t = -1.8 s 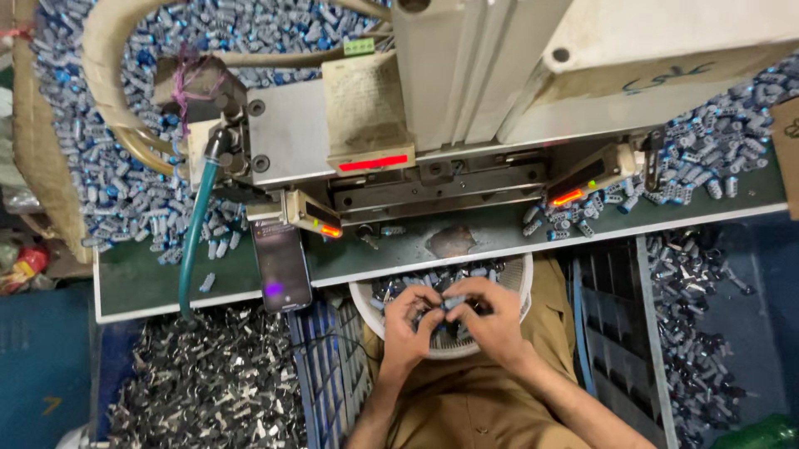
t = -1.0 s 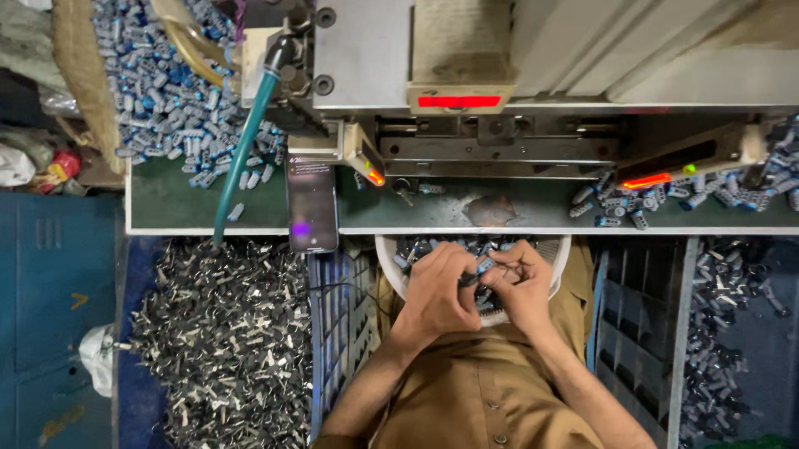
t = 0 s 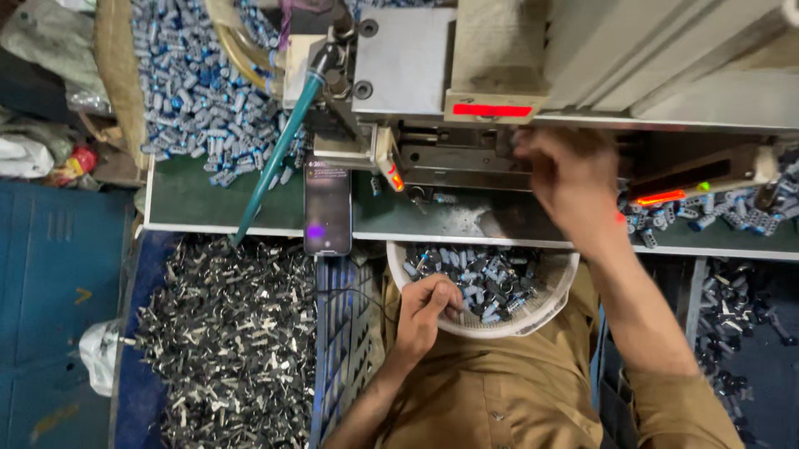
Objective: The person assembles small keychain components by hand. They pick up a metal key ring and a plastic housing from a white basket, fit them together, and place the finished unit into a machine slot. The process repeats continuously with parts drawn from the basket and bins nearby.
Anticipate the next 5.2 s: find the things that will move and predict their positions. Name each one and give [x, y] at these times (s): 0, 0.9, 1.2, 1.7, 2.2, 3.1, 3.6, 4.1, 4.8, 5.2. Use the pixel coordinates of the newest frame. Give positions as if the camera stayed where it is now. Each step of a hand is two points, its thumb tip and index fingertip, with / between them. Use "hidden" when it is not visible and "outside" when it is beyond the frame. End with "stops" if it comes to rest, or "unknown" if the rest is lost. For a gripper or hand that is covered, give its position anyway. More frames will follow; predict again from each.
black-headed key with ring: [431, 297] [435, 290] [450, 294] [462, 293] hidden hidden hidden hidden hidden hidden
grey and blue lock cylinder: hidden hidden [488, 295] [482, 278] [565, 201] [525, 135] [525, 135] hidden hidden hidden
grey and blue lock cylinder: hidden hidden hidden hidden hidden hidden hidden [501, 288] [505, 282] [535, 255]
left hand: [444, 284]/[454, 306] [454, 283]/[455, 300] [472, 289]/[470, 295] [471, 290]/[472, 286] [399, 279]/[424, 290] [472, 290]/[466, 256] [490, 285]/[500, 256] [505, 294]/[508, 284] [488, 289]/[492, 287] [418, 312]/[440, 312]
right hand: [541, 155]/[525, 146] [767, 231]/[773, 224] [482, 294]/[486, 278] [479, 285]/[490, 268] [571, 198]/[598, 199] [622, 224]/[628, 195] [717, 213]/[745, 197] [566, 304]/[555, 283] [507, 289]/[517, 279] [531, 256]/[549, 252]

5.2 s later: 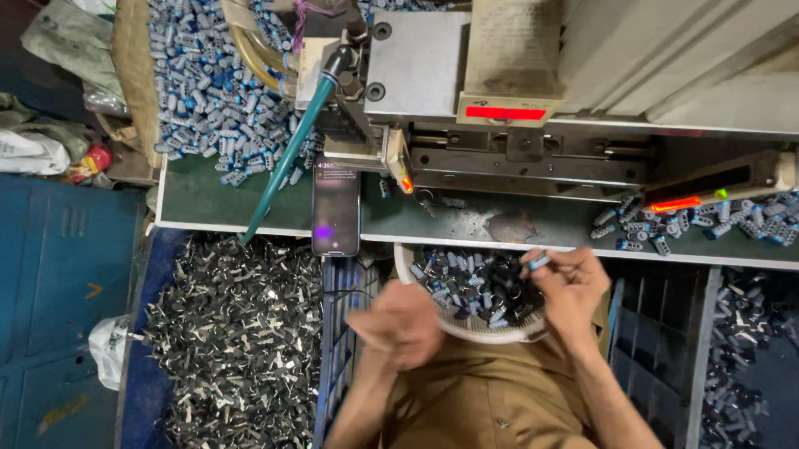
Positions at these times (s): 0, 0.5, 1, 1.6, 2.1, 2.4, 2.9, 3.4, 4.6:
grey and blue lock cylinder: [538, 262] [534, 131] [529, 145] [529, 145] hidden hidden hidden hidden hidden
grey and blue lock cylinder: hidden hidden hidden hidden hidden [509, 298] [505, 291] [544, 267] [523, 142]
black-headed key with ring: hidden hidden hidden hidden hidden [496, 295] [475, 296] [482, 305] [448, 292]
left hand: [421, 314]/[443, 314] [414, 304]/[441, 304] [420, 291]/[429, 291] [483, 257]/[485, 248] [491, 264]/[492, 260] [503, 295]/[507, 292] [492, 300]/[490, 289] [481, 303]/[482, 298] [461, 289]/[454, 276]
right hand: [534, 262]/[552, 259] [545, 154]/[533, 144] [530, 300]/[519, 289] [740, 201]/[755, 186] [532, 299]/[530, 289] [526, 304]/[520, 292] [505, 292]/[514, 282] [544, 269]/[556, 264] [736, 195]/[749, 181]

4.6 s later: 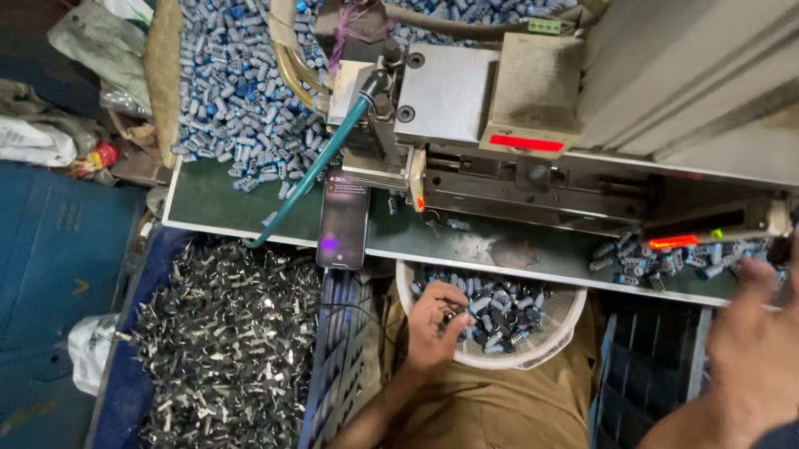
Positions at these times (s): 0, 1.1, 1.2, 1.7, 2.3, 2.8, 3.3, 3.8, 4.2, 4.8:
grey and blue lock cylinder: hidden [491, 310] [485, 310] [568, 232] [548, 170] [548, 170] hidden hidden hidden hidden
left hand: [465, 312]/[460, 297] [478, 320]/[473, 312] [475, 320]/[471, 312] [437, 294]/[444, 290] [465, 242]/[452, 261] [468, 244]/[453, 261] [465, 278]/[450, 287] [464, 325]/[461, 308] [464, 313]/[463, 304] [480, 308]/[474, 304]
right hand: [741, 241]/[754, 229] [494, 316]/[503, 301] [487, 321]/[500, 305] [572, 237]/[589, 232] [609, 253]/[606, 223] [739, 267]/[744, 272] [502, 339]/[501, 326] [485, 312]/[496, 289] [488, 321]/[486, 306] [539, 283]/[554, 280]

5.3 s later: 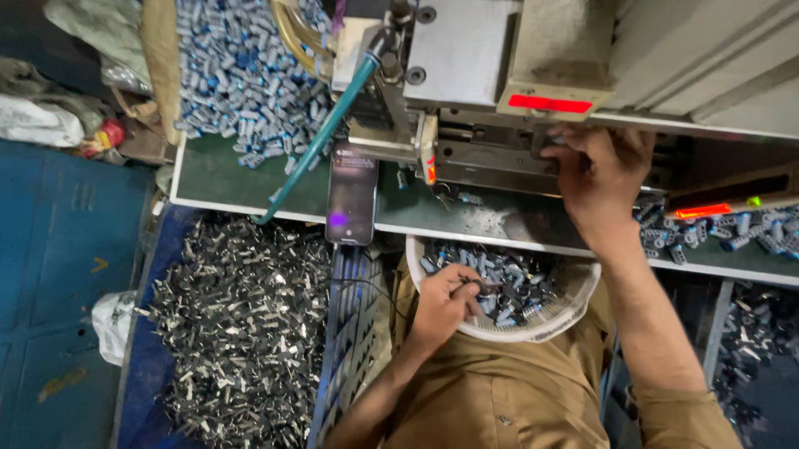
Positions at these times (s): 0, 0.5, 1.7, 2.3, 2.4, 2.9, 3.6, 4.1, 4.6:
black-headed key with ring: [466, 284] [466, 287] [486, 300] [496, 304] [494, 309] hidden hidden hidden hidden
grey and blue lock cylinder: hidden hidden [517, 297] [515, 289] [519, 290] [553, 246] [566, 139] [555, 144] [555, 144]
left hand: [476, 286]/[479, 284] [473, 294]/[467, 279] [498, 308]/[493, 286] [508, 308]/[511, 299] [499, 309]/[507, 300] [396, 265]/[427, 283] [458, 214]/[440, 232] stops
right hand: [564, 142]/[567, 150] [638, 256]/[662, 248] [524, 300]/[521, 287] [518, 298]/[530, 282] [519, 293]/[532, 282] [549, 253]/[567, 239] [573, 137]/[581, 140] [557, 225]/[542, 222] unknown

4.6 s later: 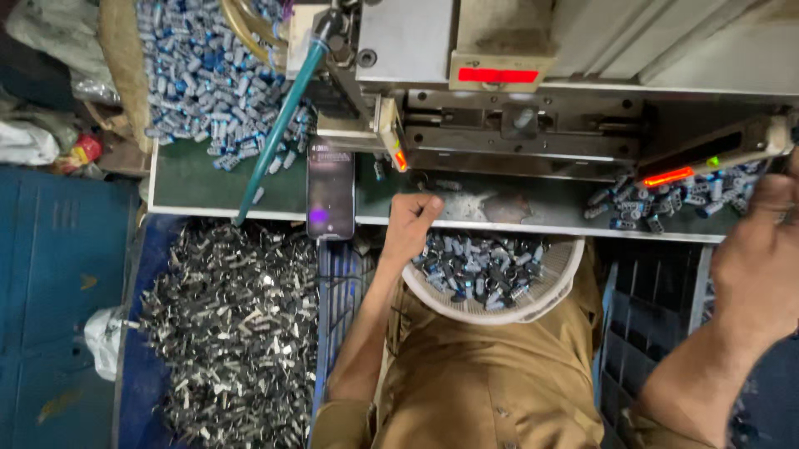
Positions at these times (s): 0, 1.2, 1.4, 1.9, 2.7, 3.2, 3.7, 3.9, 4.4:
grey and blue lock cylinder: hidden hidden hidden [492, 268] [494, 274] [542, 215] [525, 118] [519, 121] [526, 117]
black-headed key with ring: hidden hidden hidden [508, 281] [470, 266] hidden hidden hidden hidden
left hand: [440, 197]/[420, 216] [439, 196]/[419, 220] [438, 196]/[417, 220] [453, 216]/[444, 221] [492, 270]/[484, 255] [360, 256]/[409, 257] [458, 196]/[449, 204] [455, 196]/[446, 206] [457, 190]/[450, 201]

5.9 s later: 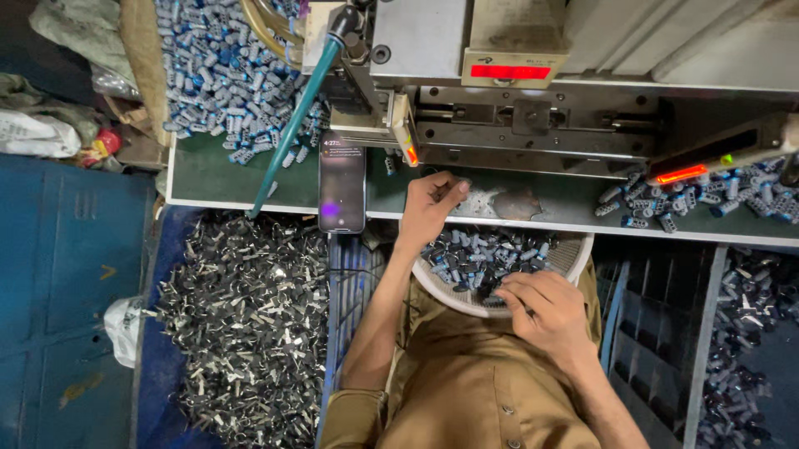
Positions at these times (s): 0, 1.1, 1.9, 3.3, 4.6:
black-headed key with ring: hidden hidden [470, 261] [448, 226] hidden
left hand: [465, 187]/[462, 197] [457, 308]/[467, 295] [489, 260]/[481, 248] [463, 232]/[459, 220] [463, 252]/[456, 233]
right hand: [503, 291]/[508, 289] [498, 270]/[504, 253] [514, 261]/[508, 248] [757, 165]/[755, 152] [548, 226]/[560, 213]

